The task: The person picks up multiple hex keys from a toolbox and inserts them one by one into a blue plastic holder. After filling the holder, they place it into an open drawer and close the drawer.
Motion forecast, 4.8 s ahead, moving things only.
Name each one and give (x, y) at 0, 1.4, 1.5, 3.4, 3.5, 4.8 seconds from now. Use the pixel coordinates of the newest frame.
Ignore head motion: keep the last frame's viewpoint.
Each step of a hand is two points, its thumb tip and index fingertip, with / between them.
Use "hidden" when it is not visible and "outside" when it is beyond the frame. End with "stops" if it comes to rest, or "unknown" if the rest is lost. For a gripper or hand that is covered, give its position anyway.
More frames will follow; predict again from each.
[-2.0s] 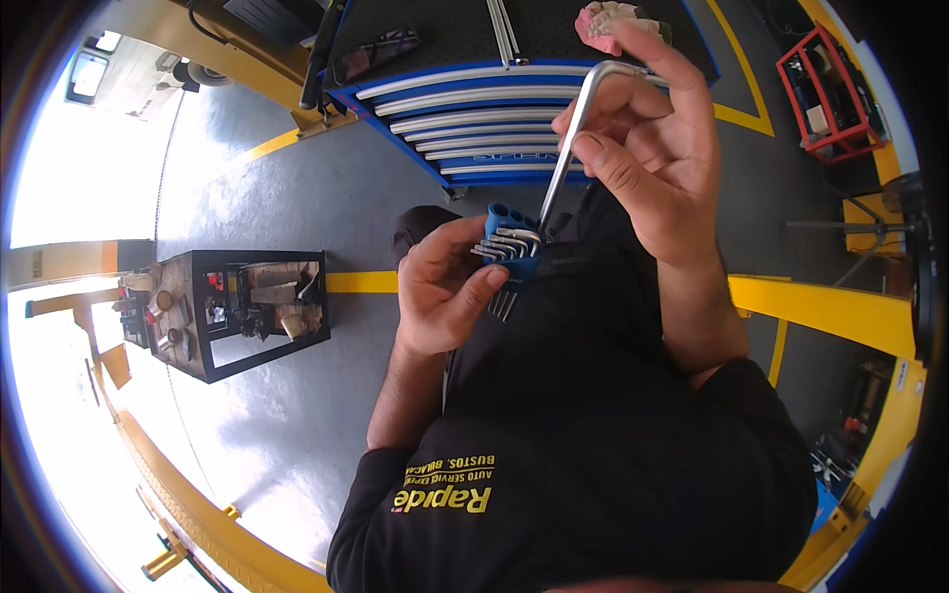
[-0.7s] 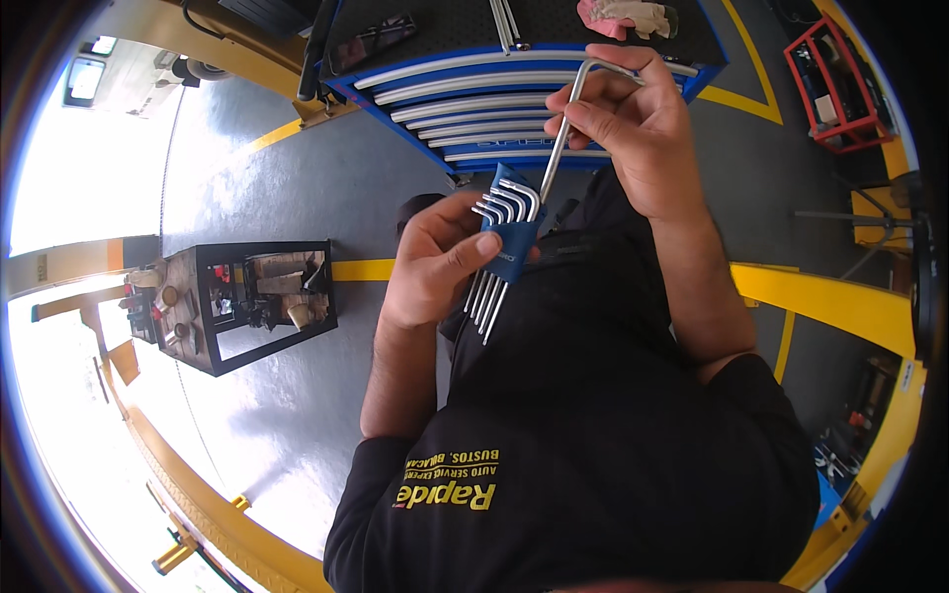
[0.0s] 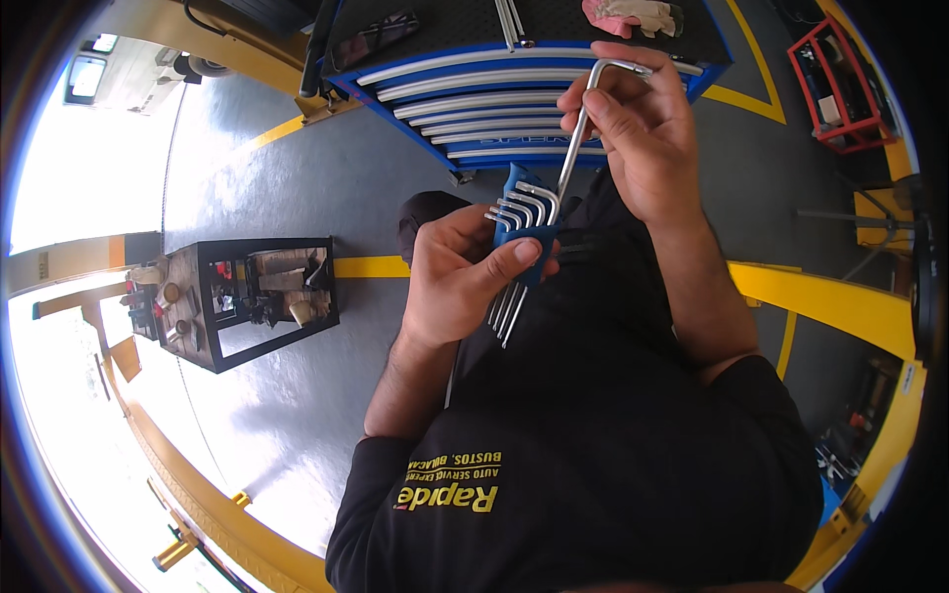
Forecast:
blue plastic hex key holder: (525, 231) (532, 201) (534, 201) (524, 204) (524, 204) (484, 194)
silver hex key: (575, 141) (566, 152) (566, 152) (549, 150) (548, 151) (507, 150)
left hand: (534, 243)/(533, 222) (523, 195)/(538, 187) (525, 195)/(539, 186) (527, 201)/(530, 187) (533, 202)/(533, 188) (491, 190)/(494, 184)
right hand: (595, 99)/(589, 47) (617, 140)/(558, 129) (619, 139)/(559, 126) (564, 145)/(556, 127) (568, 145)/(560, 127) (522, 150)/(505, 134)

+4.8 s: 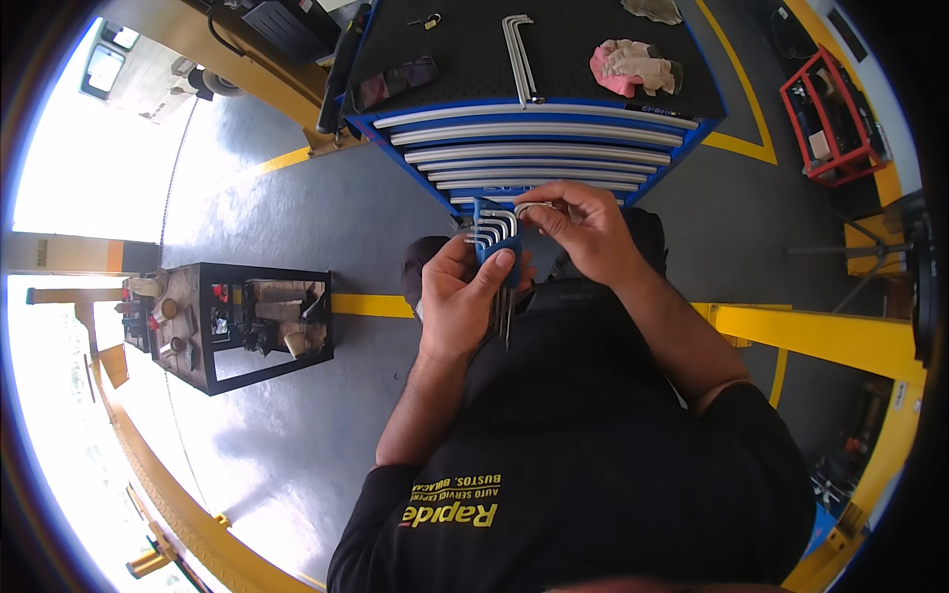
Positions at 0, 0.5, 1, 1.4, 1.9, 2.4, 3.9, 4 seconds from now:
blue plastic hex key holder: (498, 249) (489, 247) (473, 264) (478, 262) (525, 269) (535, 271) (531, 254) (525, 249)
silver hex key: (520, 209) (509, 204) (493, 221) (503, 225) (561, 232) (572, 244) (562, 214) (557, 208)
silver hex key: (526, 59) (526, 59) (528, 60) (560, 65) (792, 271) (710, 237) (646, 272) (618, 253)
left hand: (505, 247)/(506, 239) (497, 245)/(496, 232) (481, 264)/(481, 249) (486, 266)/(486, 250) (535, 281)/(532, 251) (544, 286)/(541, 257) (536, 257)/(537, 247) (529, 251)/(532, 240)
right hand: (534, 210)/(519, 193) (527, 66)/(536, 63) (541, 73)/(547, 68) (568, 70)/(563, 71) (593, 184)/(601, 92) (588, 172)/(571, 154) (600, 185)/(577, 182) (590, 185)/(568, 182)

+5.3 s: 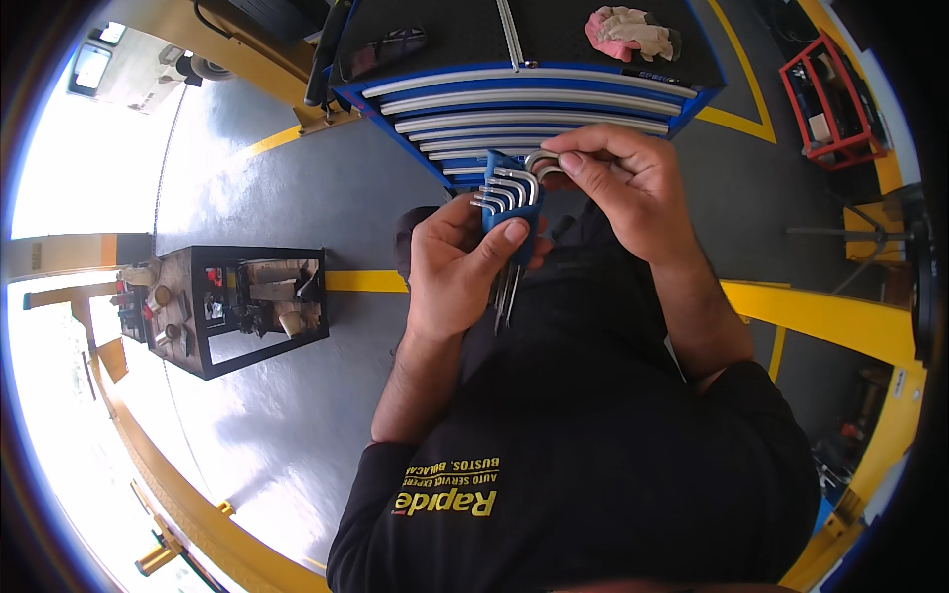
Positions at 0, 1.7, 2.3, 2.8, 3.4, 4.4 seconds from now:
blue plastic hex key holder: (510, 211) (485, 214) (518, 210) (513, 218) (502, 209) (506, 198)
silver hex key: (546, 172) (513, 180) (555, 187) (550, 189) (540, 174) (542, 163)
silver hex key: (532, 157) (506, 169) (548, 179) (545, 174) (535, 161) (535, 147)
long silver hex key: (513, 31) (535, 47) (565, 81) (555, 77) (525, 115) (523, 135)
left hand: (517, 222)/(518, 204) (494, 229)/(497, 208) (525, 234)/(520, 205) (519, 233)/(518, 212) (509, 217)/(511, 203) (513, 204)/(512, 189)
right hand: (565, 156)/(542, 148) (546, 32)/(531, 18) (536, 148)/(531, 104) outside (599, 82)/(564, 69) (578, 136)/(546, 131)

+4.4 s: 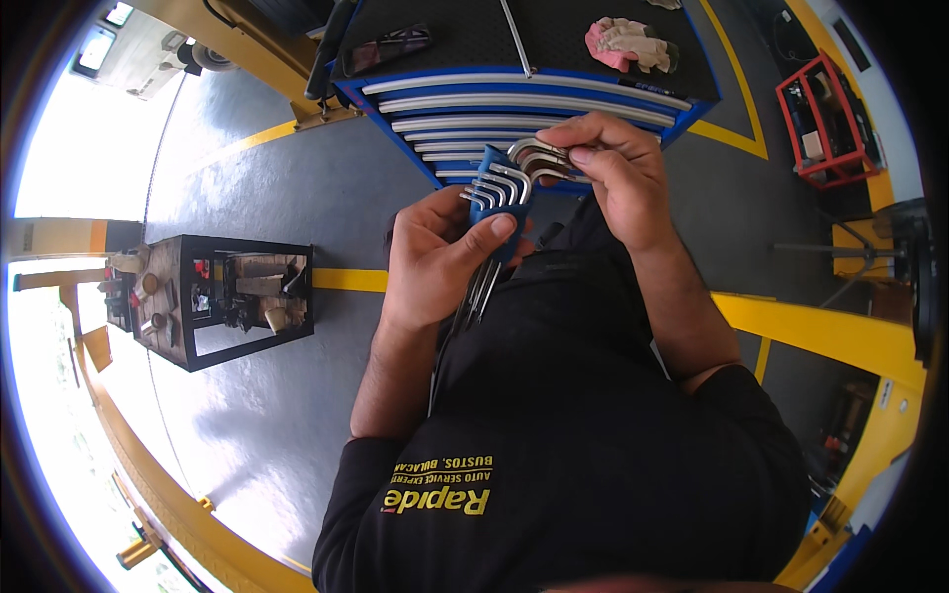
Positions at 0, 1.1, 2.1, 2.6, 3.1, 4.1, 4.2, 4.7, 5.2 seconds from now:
blue plastic hex key holder: (500, 208) (511, 220) (507, 221) (501, 220) (480, 219) (496, 233) (495, 232) (498, 218) (511, 239)
silver hex key: (538, 173) hidden (544, 188) (537, 188) (512, 191) (533, 204) (533, 204) (539, 188) (555, 213)
silver hex key: (532, 157) hidden (539, 173) (523, 176) (509, 178) (528, 192) (527, 192) (531, 174) (549, 199)
long silver hex key: (520, 145) (526, 169) (529, 158) (529, 159) (499, 167) (520, 179) (519, 177) (523, 157) (543, 182)
largest silver hex key: (516, 36) (516, 36) (516, 36) (516, 36) (516, 36) (523, 68) (528, 67) (528, 60) (567, 82)
left hand: (507, 214)/(506, 199) (519, 234)/(514, 216) (512, 226)/(513, 214) (511, 224)/(512, 214) (489, 230)/(490, 219) (502, 255)/(491, 228) (503, 254)/(495, 230) (506, 234)/(504, 217) (517, 258)/(518, 234)
right hand: (575, 148)/(544, 142) (534, 163)/(531, 168) (566, 133)/(546, 159) (545, 166)/(548, 168) (536, 49)/(544, 51) (507, 94)/(497, 56) (510, 91)/(503, 56) (539, 48)/(491, 45) (632, 9)/outside

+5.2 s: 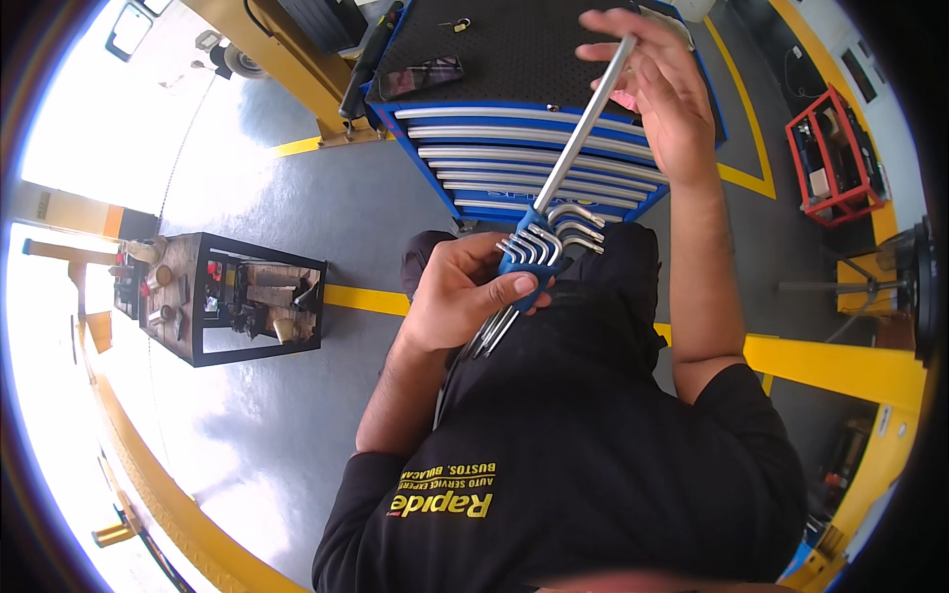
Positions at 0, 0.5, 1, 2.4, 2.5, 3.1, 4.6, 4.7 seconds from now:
blue plastic hex key holder: (529, 259) (526, 251) (537, 243) (536, 231) (536, 231) (504, 220) (546, 231) (547, 229)
silver hex key: (569, 239) (561, 233) (572, 218) (572, 206) (572, 206) (532, 192) hidden hidden
silver hex key: (565, 225) (556, 220) (566, 205) (567, 193) (567, 193) (527, 182) hidden hidden
long silver hex key: (560, 211) (551, 206) (561, 190) (561, 178) (561, 178) (523, 170) hidden hidden
largest silver hex key: (586, 123) (558, 151) (549, 165) (547, 164) (548, 163) (511, 160) hidden hidden
blue toolbox drawer: (534, 154) (534, 154) (534, 154) (534, 154) (534, 154) (534, 154) (568, 254) (572, 251)
left hand: (534, 276)/(535, 256) (531, 263)/(531, 253) (544, 249)/(544, 243) (541, 235)/(543, 231) (542, 237)/(544, 232) (514, 218)/(512, 219) (539, 228)/(546, 230) (542, 225)/(549, 228)
right hand: (643, 61)/(618, 29) (575, 89)/(581, 89) (564, 124)/(557, 133) (582, 158)/(559, 149) (581, 159)/(559, 151) (593, 198)/(585, 201) (619, 283)/(611, 297) (614, 285)/(611, 297)

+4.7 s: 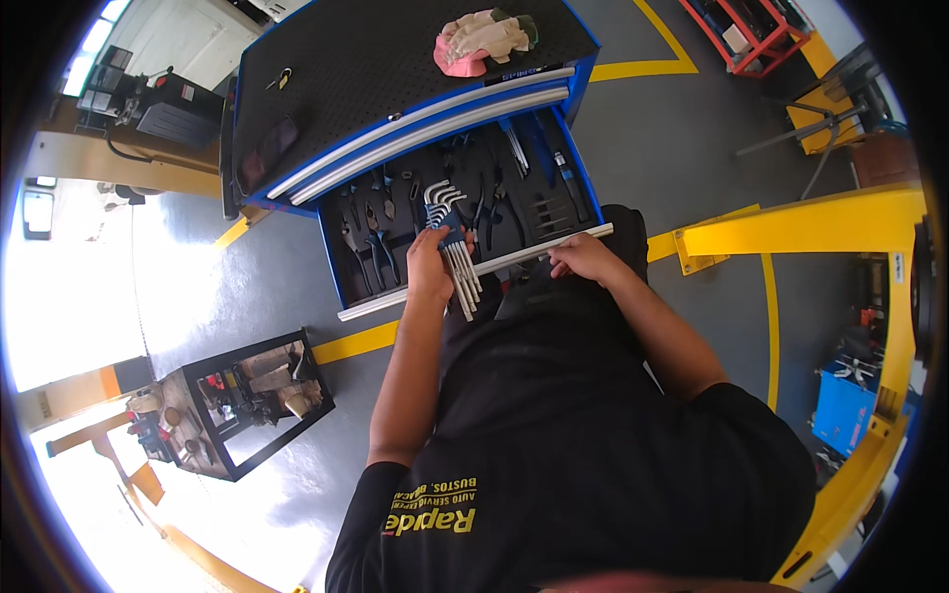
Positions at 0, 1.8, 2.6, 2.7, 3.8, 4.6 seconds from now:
blue plastic hex key holder: (448, 228) (542, 147) (541, 148) (541, 148) (523, 221) (495, 252)
blue toolbox drawer: (474, 245) (464, 264) stops
left hand: (440, 228)/(450, 226) (459, 276)/(431, 254) unknown
right hand: (544, 247)/(550, 257) (536, 159)/(555, 144) (527, 155)/(544, 129) (528, 153)/(543, 125) (524, 243)/(519, 197) (506, 275)/(487, 230)

